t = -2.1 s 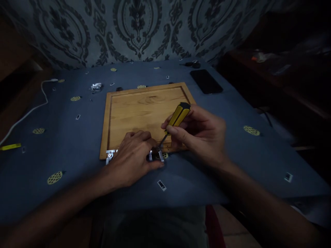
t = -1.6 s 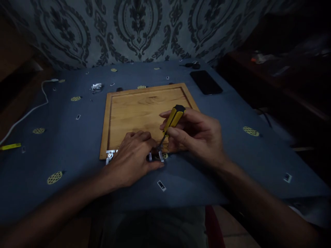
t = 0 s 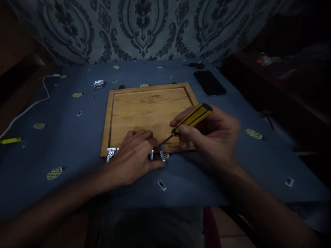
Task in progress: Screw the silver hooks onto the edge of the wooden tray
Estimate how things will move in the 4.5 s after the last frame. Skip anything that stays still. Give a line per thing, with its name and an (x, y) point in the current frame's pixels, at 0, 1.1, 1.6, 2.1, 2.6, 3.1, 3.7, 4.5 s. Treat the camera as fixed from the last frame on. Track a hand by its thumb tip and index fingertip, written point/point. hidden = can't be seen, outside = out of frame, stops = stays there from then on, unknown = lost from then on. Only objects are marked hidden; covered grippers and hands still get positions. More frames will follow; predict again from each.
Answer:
yellow and black screwdriver: (188, 122) (179, 124) (180, 126) (188, 121) (183, 123) (182, 126) (186, 125) (183, 129)
right hand: (173, 126)/(179, 124) (170, 128)/(163, 119) (166, 134)/(172, 124) (181, 119)/(178, 114) (174, 124)/(172, 118) (166, 131)/(177, 128) (174, 126)/(182, 127) (164, 135)/(180, 131)

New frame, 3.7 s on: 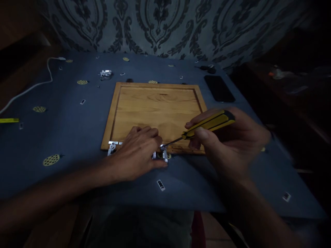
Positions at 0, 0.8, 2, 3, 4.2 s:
yellow and black screwdriver: (203, 127) (199, 130) (199, 129) (200, 129) (191, 132)
right hand: (190, 125)/(197, 128) (177, 134)/(195, 133) (184, 130)/(197, 133) (196, 124)/(189, 123) (175, 132)/(180, 133)

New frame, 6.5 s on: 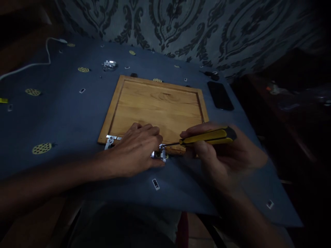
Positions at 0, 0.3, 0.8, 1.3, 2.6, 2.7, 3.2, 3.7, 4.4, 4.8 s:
yellow and black screwdriver: (203, 138) (204, 133) (200, 134) (200, 134) (203, 132) (203, 132) (198, 132) (198, 134) (211, 128) (203, 130)
right hand: (187, 137)/(187, 136) (188, 133)/(190, 132) (175, 137)/(185, 137) (172, 136)/(192, 142) (176, 134)/(188, 137) (177, 134)/(186, 134) (177, 139)/(180, 141) (169, 140)/(186, 145) (185, 130)/(187, 131) (179, 131)/(182, 135)

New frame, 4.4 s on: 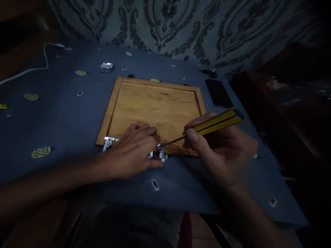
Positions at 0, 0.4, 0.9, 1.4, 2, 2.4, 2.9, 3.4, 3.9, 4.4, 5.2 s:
yellow and black screwdriver: (207, 127) (199, 128) (196, 132) (199, 130) (202, 128) (200, 129) (197, 134) (196, 133) (188, 131) (192, 135) (200, 128)
right hand: (181, 129)/(184, 130) (176, 131)/(179, 134) (167, 137)/(182, 143) unknown

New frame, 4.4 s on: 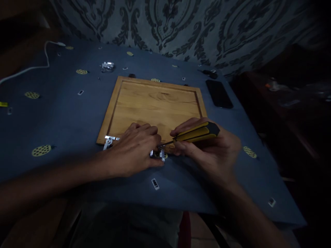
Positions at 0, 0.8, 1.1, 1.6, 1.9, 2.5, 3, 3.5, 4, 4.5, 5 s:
yellow and black screwdriver: (192, 134) (200, 127) (197, 128) (196, 131) (196, 133) (218, 130) (203, 130) (198, 135) (214, 130) (203, 132) (202, 134)
right hand: (168, 139)/(177, 141) (181, 129)/(185, 125) (177, 132)/(182, 127) (179, 137)/(178, 129) (178, 137)/(177, 136) (197, 128)/(196, 123) (185, 130)/(184, 128) (176, 135)/(184, 139) (194, 128)/(195, 126) (186, 130)/(184, 130) (182, 134)/(180, 133)

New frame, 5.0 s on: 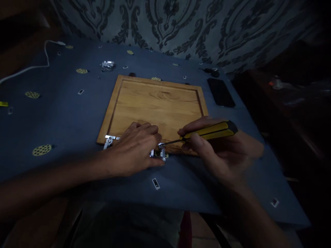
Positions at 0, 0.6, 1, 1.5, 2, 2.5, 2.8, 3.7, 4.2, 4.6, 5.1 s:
yellow and black screwdriver: (204, 133) (201, 134) (199, 133) (232, 124) (205, 128) (201, 131) (199, 134) (208, 130) (204, 131) (205, 136) (205, 139)
right hand: (184, 133)/(182, 132) (176, 136)/(184, 131) (178, 137)/(184, 140) (214, 124)/(212, 120) (191, 128)/(189, 129) (182, 132)/(185, 130) (184, 138)/(186, 150) (196, 128)/(190, 129) (191, 132)/(188, 132) (191, 135)/(187, 135) (189, 141)/(185, 138)

